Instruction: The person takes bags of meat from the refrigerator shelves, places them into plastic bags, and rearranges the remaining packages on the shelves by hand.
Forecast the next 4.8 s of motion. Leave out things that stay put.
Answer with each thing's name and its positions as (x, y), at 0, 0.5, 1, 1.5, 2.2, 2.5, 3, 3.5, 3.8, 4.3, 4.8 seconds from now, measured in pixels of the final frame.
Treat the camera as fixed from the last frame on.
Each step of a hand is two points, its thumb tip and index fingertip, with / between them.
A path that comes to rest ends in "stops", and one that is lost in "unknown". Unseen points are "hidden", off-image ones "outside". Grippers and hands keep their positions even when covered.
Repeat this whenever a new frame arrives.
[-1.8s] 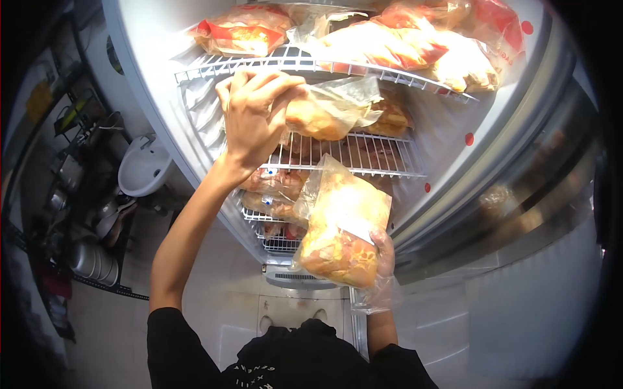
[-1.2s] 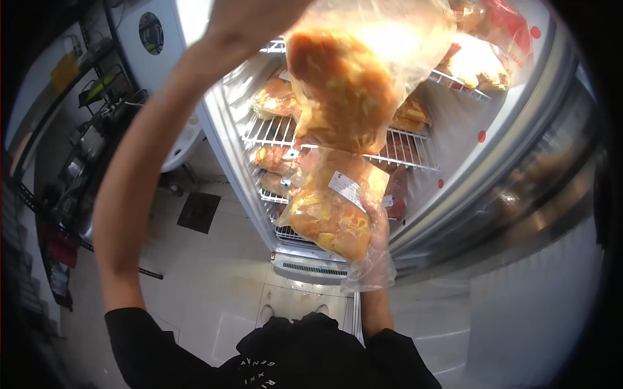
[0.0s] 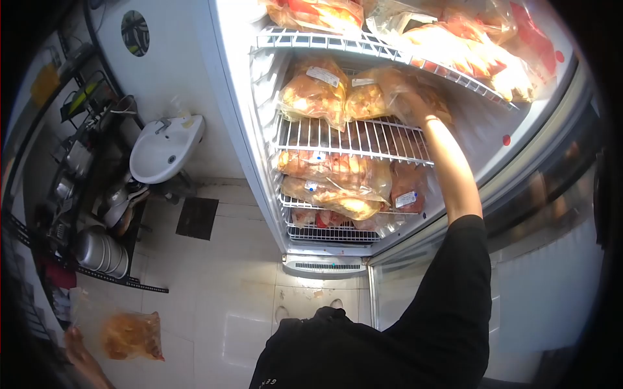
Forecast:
clear bag of marinated chicken: (128, 334) (154, 309) (177, 305) (169, 288) (165, 282) (157, 252) (161, 238) (168, 252) (159, 263) (168, 248) (177, 232)
left hand: (73, 332)/(71, 328) (94, 306)/(95, 309) (115, 299)/(114, 299) (113, 264)/(116, 258) (100, 207)/(117, 211) (98, 204)/(116, 194) (125, 232)/(132, 226) (128, 218)/(134, 223) (140, 217)/(145, 221) (152, 203)/(158, 212) (145, 173)/(152, 183)
right hand: (385, 100)/(384, 76) (370, 112)/(368, 94) (359, 86)/(360, 74) (227, 239)/(218, 222) (148, 230)/(148, 223) (146, 217)/(153, 218) (149, 200)/(153, 192) (174, 203)/(179, 204) (173, 253)/(164, 240) (190, 260)/(175, 209) (189, 251)/(188, 225)

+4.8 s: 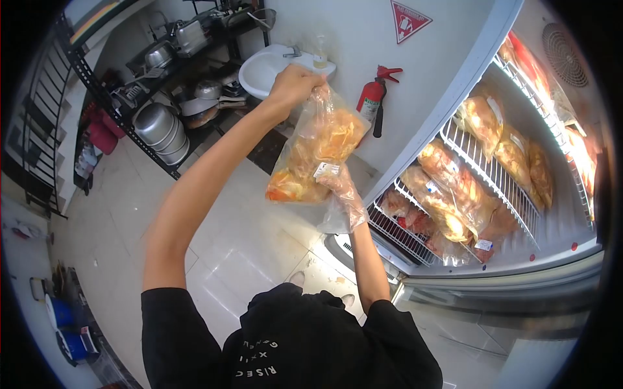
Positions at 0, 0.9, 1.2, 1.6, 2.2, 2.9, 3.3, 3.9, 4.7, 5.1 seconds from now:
clear bag of marinated chicken: (316, 154) (322, 171) (298, 166) (292, 184) (428, 198) (524, 148) (509, 149) (504, 144) (521, 145) (521, 145)
clear bag of marinated chicken: (483, 120) (483, 120) (483, 120) (483, 120) (483, 120) (483, 120) (483, 120) (483, 120) (482, 113) (501, 125)
left hand: (324, 78)/(321, 92) (278, 102)/(295, 123) (264, 136)/(274, 138) (273, 164)/(281, 167) (400, 144)/(401, 152) (439, 220)/(442, 225) (388, 242)/(393, 245) (390, 248)/(395, 251) (355, 256)/(362, 256) (367, 255)/(376, 254)
right hand: (316, 179)/(321, 153) (327, 198)/(319, 170) (312, 181)/(311, 166) (300, 175)/(309, 169) (473, 236)/(459, 188) (533, 164)/(535, 138) (525, 165)/(526, 163) (524, 184)/(527, 183) (490, 145)/(492, 144) (501, 144)/(500, 144)

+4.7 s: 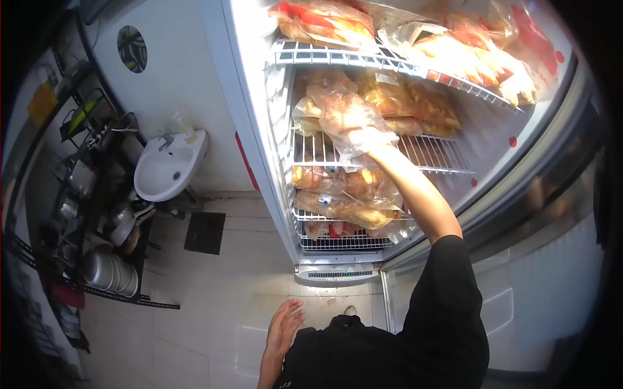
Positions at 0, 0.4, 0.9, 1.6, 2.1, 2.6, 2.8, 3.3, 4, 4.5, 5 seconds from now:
clear bag of marinated chicken: (323, 100) (350, 96) (371, 106) (385, 164) (280, 299) (164, 310) (160, 318) (155, 297) (165, 299) (172, 305) (209, 276)
left hand: (286, 308)/(295, 302) (286, 307)/(298, 299) (297, 277)/(314, 268) (361, 172)/(365, 167) (229, 288)/(244, 283) (146, 287)/(147, 295) (133, 281)/(133, 290) (122, 283)/(119, 280) (143, 289)/(150, 292) (156, 275)/(158, 277) (175, 247)/(182, 257)
right hand: (354, 121)/(357, 118) (364, 112)/(365, 111) (404, 113)/(398, 105) (421, 200)/(419, 178) (346, 296)/(337, 274) (211, 299)/(212, 277) (162, 325)/(153, 293) (150, 271)/(157, 275) (165, 264)/(168, 268) (180, 312)/(156, 276) (224, 306)/(218, 261)

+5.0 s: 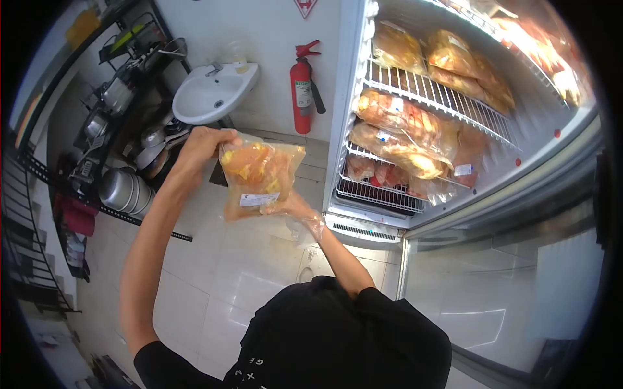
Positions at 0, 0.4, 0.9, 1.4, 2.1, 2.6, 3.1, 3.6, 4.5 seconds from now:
clear bag of marinated chicken: (258, 177) (262, 179) (267, 194) (282, 194) (367, 196) (439, 118) (475, 64) (472, 63) (474, 52)
left hand: (233, 134)/(236, 147) (228, 121)/(218, 111) (224, 162)/(248, 149) (258, 169)/(265, 146) (359, 141)/(360, 146) (375, 94)/(386, 107) (361, 177)/(369, 180) (352, 194)/(360, 195) (331, 223)/(341, 220)
right hand: (265, 216)/(267, 170) (280, 213)/(274, 179) (280, 220)/(276, 188) (294, 221)/(301, 170) (396, 196)/(377, 179) (487, 118)/(468, 108) (506, 75)/(504, 76) (506, 91)/(508, 91) (420, 51)/(419, 54)

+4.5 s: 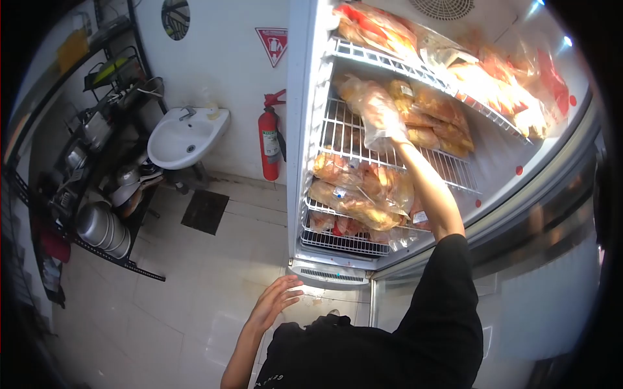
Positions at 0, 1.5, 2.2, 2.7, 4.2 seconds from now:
clear bag of marinated chicken: (356, 94) (146, 252) (124, 283) (150, 257) (226, 249)
left hand: (285, 282)/(295, 278) (118, 246)/(121, 240) (83, 253)/(99, 260) (107, 234)/(115, 224) (206, 207)/(213, 215)
right hand: (376, 108)/(376, 110) (148, 198)/(143, 203) (117, 256)/(116, 242) (118, 232)/(120, 221) (262, 283)/(254, 229)

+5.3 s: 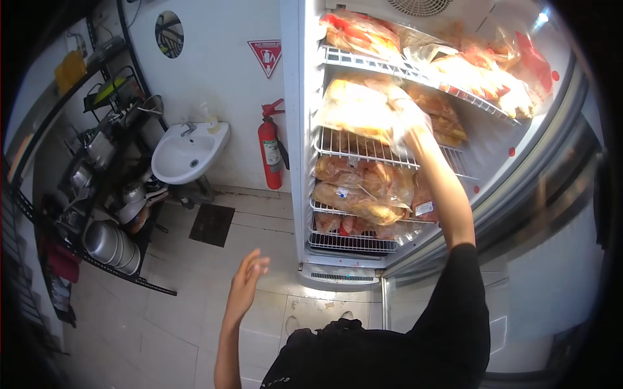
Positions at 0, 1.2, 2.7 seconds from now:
clear bag of marinated chicken: (433, 103) (428, 107) (373, 95)
left hand: (259, 265)/(261, 252) (384, 123)/(381, 87) (352, 94)/(359, 81)
right hand: (409, 111)/(405, 104) (456, 113)/(456, 102) (393, 95)/(391, 81)

